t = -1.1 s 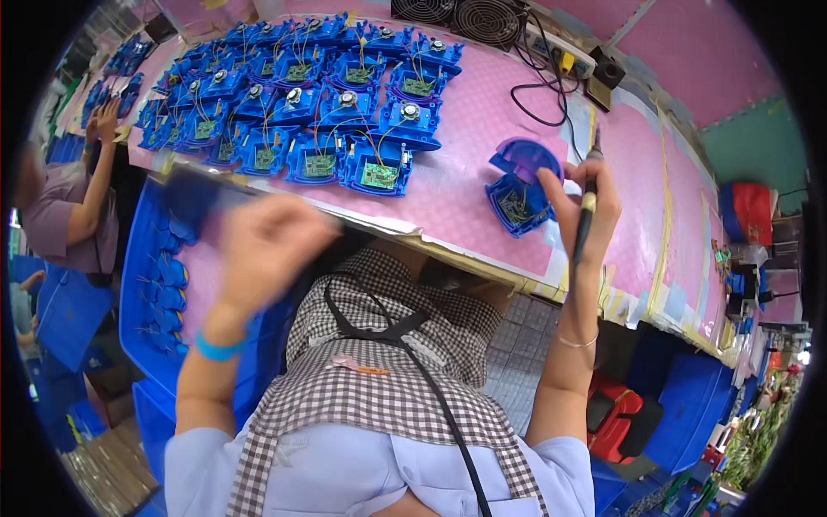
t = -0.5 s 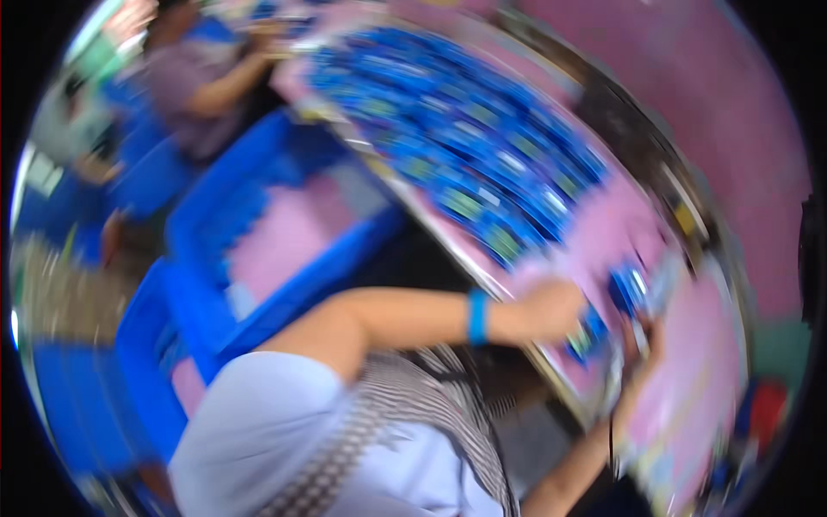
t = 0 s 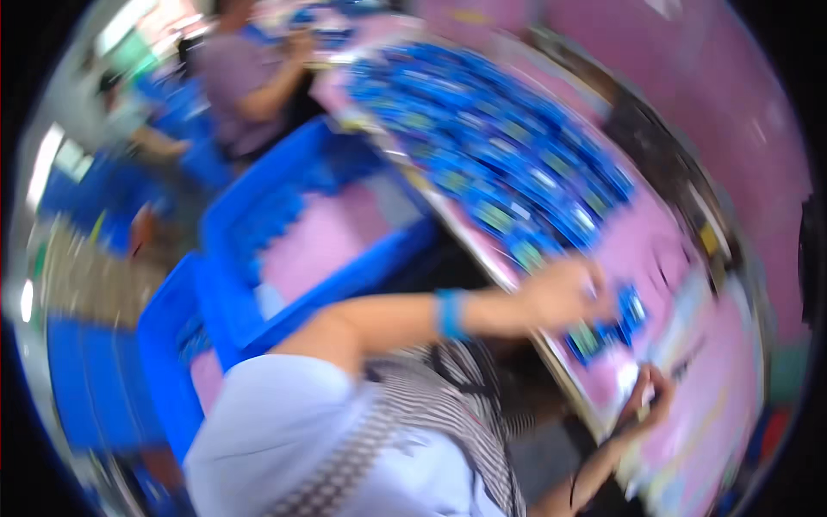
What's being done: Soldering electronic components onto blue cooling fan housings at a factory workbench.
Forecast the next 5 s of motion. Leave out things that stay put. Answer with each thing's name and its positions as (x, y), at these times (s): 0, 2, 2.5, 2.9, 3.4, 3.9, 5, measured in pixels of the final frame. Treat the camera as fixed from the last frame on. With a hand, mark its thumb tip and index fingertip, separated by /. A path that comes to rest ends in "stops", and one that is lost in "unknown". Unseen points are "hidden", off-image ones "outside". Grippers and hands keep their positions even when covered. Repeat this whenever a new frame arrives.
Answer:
left hand: (601, 299)/(591, 289) (616, 304)/(624, 300) (619, 315)/(629, 312) (618, 300)/(626, 296) (545, 299)/(541, 290) (601, 296)/(596, 276) (618, 317)/(617, 313)

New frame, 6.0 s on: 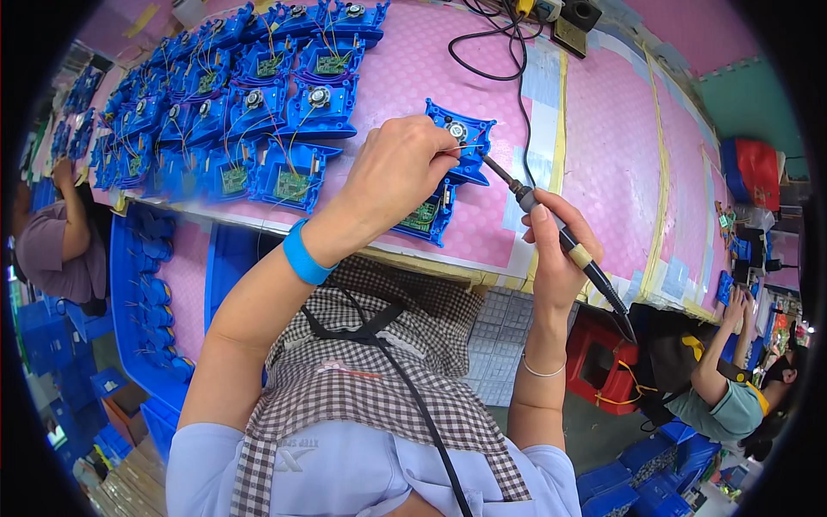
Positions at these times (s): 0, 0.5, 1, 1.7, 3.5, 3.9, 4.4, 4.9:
soldering iron: (549, 221) (545, 222) (552, 224) (557, 223) (529, 212) (554, 224) (583, 224) (507, 294)
solder wire: (468, 145) (469, 146) (468, 146) (405, 137) (438, 140) (437, 139) hidden hidden
left hand: (451, 157)/(450, 153) (451, 158)/(450, 154) (453, 158)/(450, 154) (400, 142)/(380, 148) (440, 149)/(435, 143) (440, 148)/(436, 143) (451, 150)/(443, 146) (472, 252)/(471, 284)
right hand: (534, 207)/(538, 191) (531, 205)/(532, 190) (537, 209)/(540, 193) (544, 207)/(547, 187) (512, 199)/(515, 181) (542, 206)/(543, 188) (579, 216)/(586, 191) (457, 294)/(490, 290)

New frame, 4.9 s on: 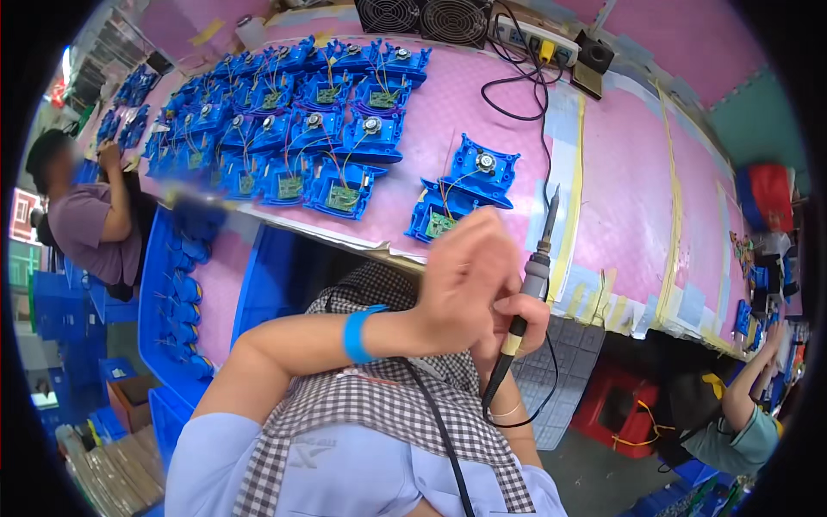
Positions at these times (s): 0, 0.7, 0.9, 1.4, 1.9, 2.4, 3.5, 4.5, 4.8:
soldering iron: (526, 302) (588, 259) (551, 224) (514, 186) (512, 201) (494, 216) hidden (511, 210) (507, 211)
blue housing half with speaker: (482, 168) (499, 152) (254, 159) hidden hidden hidden hidden hidden hidden
blue housing half with circuit board: (439, 217) (456, 185) (285, 190) hidden hidden hidden hidden hidden hidden
solder wire: hidden hidden (384, 280) (395, 244) (388, 258) (371, 265) hidden (397, 270) (388, 269)
wired blue housing assembly: hidden hidden hidden hidden hidden (197, 122) (243, 478) hidden hidden
left hand: (494, 245)/(493, 281) (501, 199)/(496, 193) (286, 245)/(274, 235) (251, 454)/(245, 450) (92, 232)/(78, 211) (198, 127)/(192, 130) (251, 477)/(247, 480) (182, 335)/(169, 331) (235, 128)/(222, 120)
right hand: (481, 300)/(511, 299) (581, 229)/(587, 242) (549, 201)/(559, 216) (486, 158)/(501, 161) (488, 174)/(497, 187) (458, 196)/(474, 205) (446, 162)/(460, 162) (482, 186)/(492, 196) (477, 191)/(487, 202)

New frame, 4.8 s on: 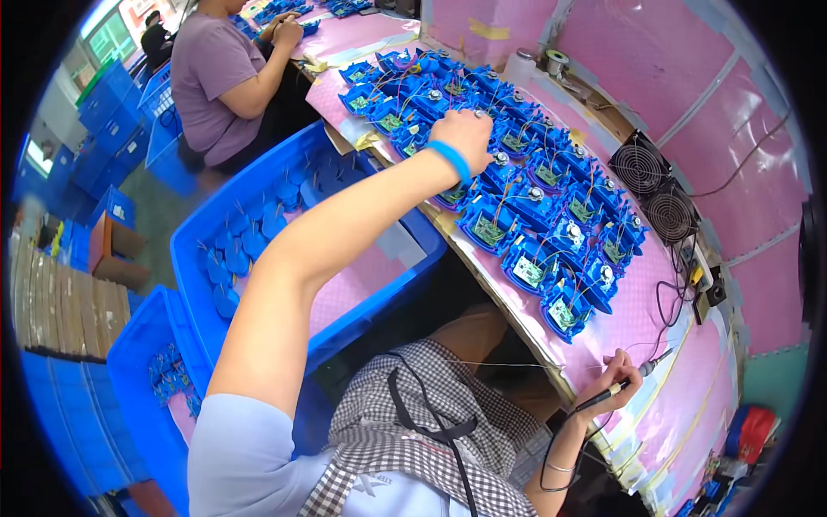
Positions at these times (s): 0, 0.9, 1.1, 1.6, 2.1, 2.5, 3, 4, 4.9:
soldering iron: (628, 380) hidden hidden (628, 375) (645, 421) (642, 426) (652, 348) hidden (649, 404)
solder wire: (517, 366) (513, 347) (531, 346) (512, 362) (608, 394) (615, 411) hidden hidden hidden
blue housing half with speaker: hidden hidden hidden hidden (608, 319) (658, 347) (641, 338) (645, 351) (645, 351)
blue housing half with circuit board: hidden hidden hidden hidden (575, 328) (642, 356) (628, 344) (614, 391) (614, 384)
wired blue housing assembly: (476, 140) (186, 413) (182, 406) hidden hidden hidden hidden hidden hidden
left hand: (483, 153)/(473, 132) (194, 420)/(195, 421) (175, 401)/(176, 400) (246, 295)/(225, 282) (565, 309)/(562, 283) (630, 350)/(644, 311) (646, 288)/(630, 290) (573, 345)/(573, 332) (611, 350)/(599, 335)
right hand: (619, 355)/(620, 367) (591, 319)/(602, 324) (613, 325)/(621, 331) (620, 353)/(623, 359) (633, 387)/(635, 406) (633, 396)/(637, 416) (638, 339)/(652, 330) (596, 406)/(600, 403) (638, 389)/(643, 392)

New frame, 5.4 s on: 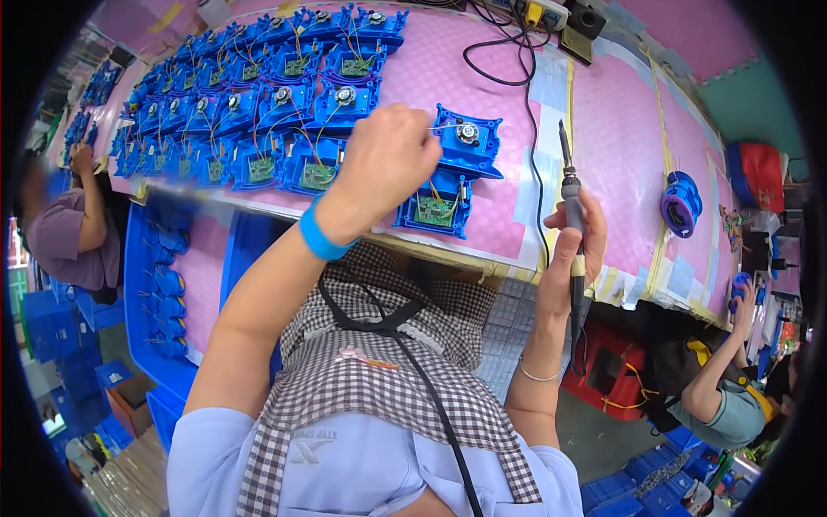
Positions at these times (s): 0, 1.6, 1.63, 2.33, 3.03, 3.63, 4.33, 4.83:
soldering iron: (574, 226) (535, 217) (535, 217) (555, 213) (565, 209) (552, 210) (557, 216) (560, 220)
solder wire: (443, 128) (453, 142) (453, 142) (444, 135) (435, 129) (462, 150) stops
left hand: (441, 139)/(422, 135) (437, 144)/(436, 142) (437, 144)/(436, 141) (461, 150)/(458, 148) (440, 136)/(419, 134) (463, 153)/(460, 143) (465, 158)/(462, 150) (466, 159)/(460, 150)
right hand: (566, 227)/(566, 197) (514, 204)/(522, 185) (514, 204)/(521, 186) (536, 197)/(539, 183) (545, 194)/(549, 181) (533, 196)/(538, 183) (536, 201)/(541, 188) (540, 206)/(545, 192)

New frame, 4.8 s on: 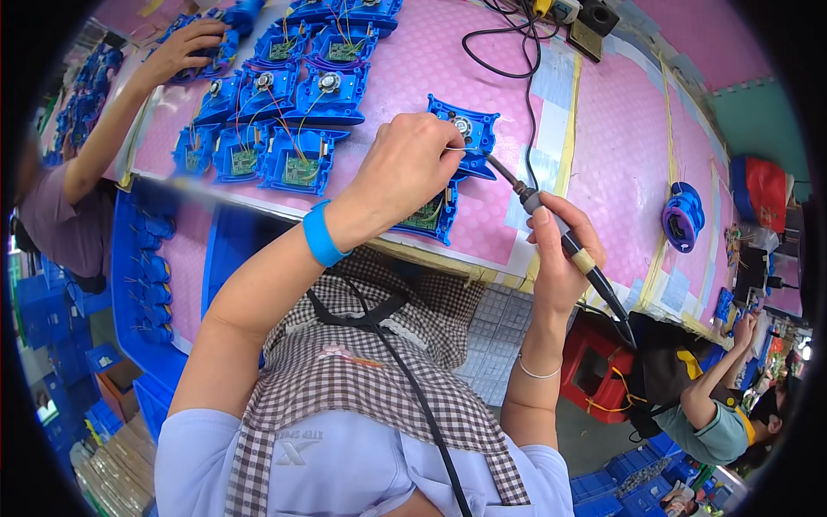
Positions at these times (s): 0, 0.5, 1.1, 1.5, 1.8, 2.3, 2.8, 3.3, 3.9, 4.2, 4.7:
soldering iron: (556, 227) (566, 233) (570, 238) (574, 227) (566, 232) (540, 216) (540, 216) (550, 223) (547, 217) (546, 216) (556, 220)
solder wire: (459, 150) (460, 147) (460, 148) (361, 133) (400, 144) (441, 141) (442, 142) (442, 142) (464, 149) stops
left hand: (458, 155)/(453, 144) (458, 153)/(453, 145) (456, 153)/(453, 146) (388, 117)/(375, 115) (415, 133)/(399, 135) (446, 145)/(438, 138) (450, 145)/(442, 137) (448, 145)/(442, 136) (457, 152)/(454, 144) (455, 157)/(454, 151) (457, 157)/(456, 151)
right hand: (535, 210)/(542, 196) (550, 214)/(557, 199) (552, 222)/(565, 205) (558, 213)/(569, 191) (549, 216)/(558, 196) (518, 198)/(524, 185) (518, 198)/(525, 183) (532, 206)/(539, 191) (528, 196)/(535, 184) (527, 197)/(533, 186) (537, 203)/(543, 191)

